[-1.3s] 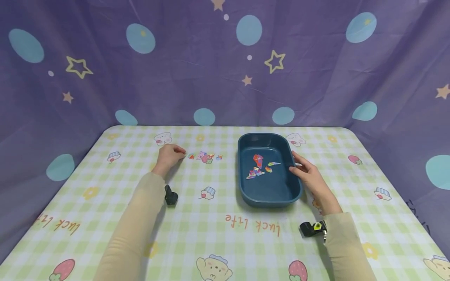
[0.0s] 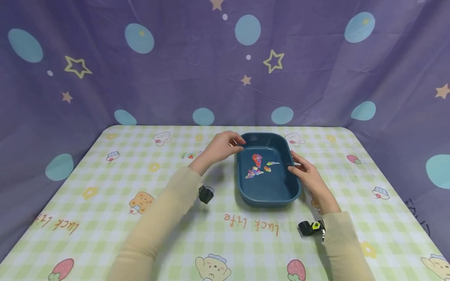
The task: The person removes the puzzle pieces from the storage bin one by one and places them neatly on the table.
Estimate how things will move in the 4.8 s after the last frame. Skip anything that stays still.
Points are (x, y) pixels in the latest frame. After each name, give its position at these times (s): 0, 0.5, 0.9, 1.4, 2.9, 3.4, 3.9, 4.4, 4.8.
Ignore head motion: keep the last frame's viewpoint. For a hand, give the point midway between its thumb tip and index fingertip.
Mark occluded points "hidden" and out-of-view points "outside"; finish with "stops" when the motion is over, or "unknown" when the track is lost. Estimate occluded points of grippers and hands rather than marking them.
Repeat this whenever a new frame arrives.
purple multicolored puzzle piece: (252, 173) (252, 173) (252, 173) (252, 173) (263, 168) (259, 159) (247, 149) (227, 149) (222, 156)
left hand: (239, 147) (259, 161) (261, 171) (256, 170) (259, 168) (255, 162) (243, 152) (225, 151) (216, 161)

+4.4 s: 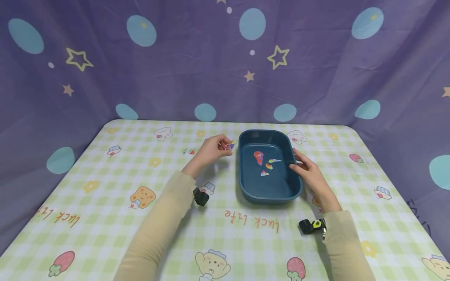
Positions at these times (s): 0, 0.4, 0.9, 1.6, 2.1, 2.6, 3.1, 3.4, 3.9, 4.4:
purple multicolored puzzle piece: (229, 146) (223, 153) (220, 164) (219, 161) stops
left hand: (227, 148) (218, 158) (213, 162) (211, 160) (213, 155) (240, 151) (261, 162) (263, 169) (259, 175) (258, 176)

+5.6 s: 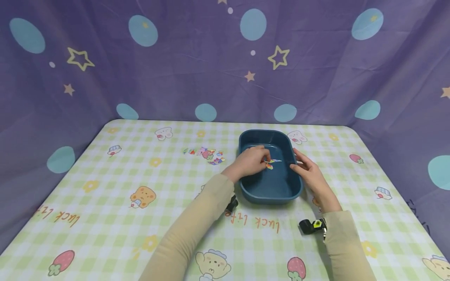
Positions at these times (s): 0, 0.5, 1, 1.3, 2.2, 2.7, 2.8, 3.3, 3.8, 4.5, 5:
small pink puzzle piece: (266, 162) (258, 150) (234, 147) (220, 148) (201, 158) stops
left hand: (262, 162) (256, 152) (231, 148) (217, 150) (196, 157) (196, 157) (197, 156) (225, 147) (259, 158) (267, 169) (267, 173)

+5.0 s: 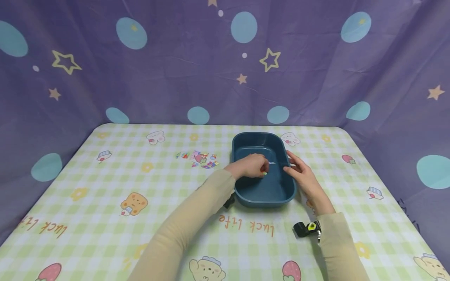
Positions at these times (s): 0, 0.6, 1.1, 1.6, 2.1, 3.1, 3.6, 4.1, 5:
small orange-yellow puzzle piece: (264, 173) (262, 175) (262, 174) (263, 166) (258, 165) (223, 153) (198, 154) (187, 162) (186, 164)
left hand: (261, 175) (258, 177) (257, 176) (260, 173) (255, 168) (218, 152) (192, 152) (182, 160) (181, 161)

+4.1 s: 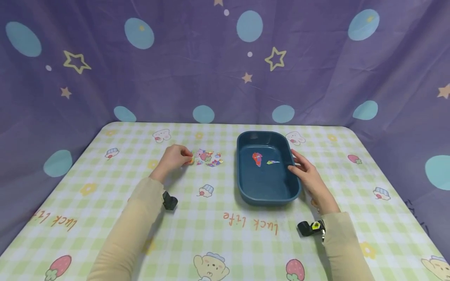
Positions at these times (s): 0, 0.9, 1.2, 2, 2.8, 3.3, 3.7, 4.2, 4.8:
left hand: (187, 158) (186, 159) (187, 157) (228, 147) (256, 158) (255, 161) (252, 164) (252, 162) (257, 156)

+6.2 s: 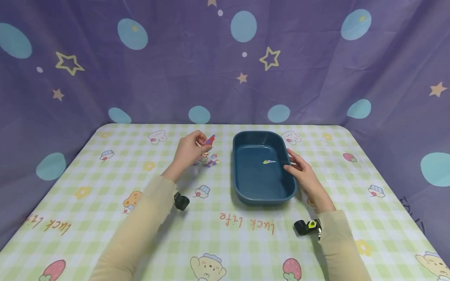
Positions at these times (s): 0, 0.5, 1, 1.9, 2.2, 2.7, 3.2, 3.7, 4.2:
large red puzzle piece: (210, 140) (188, 145) (180, 155) (177, 164) stops
left hand: (204, 144) (184, 149) (175, 158) (170, 163) (171, 164) (171, 163) (193, 152) (227, 151) (254, 160)

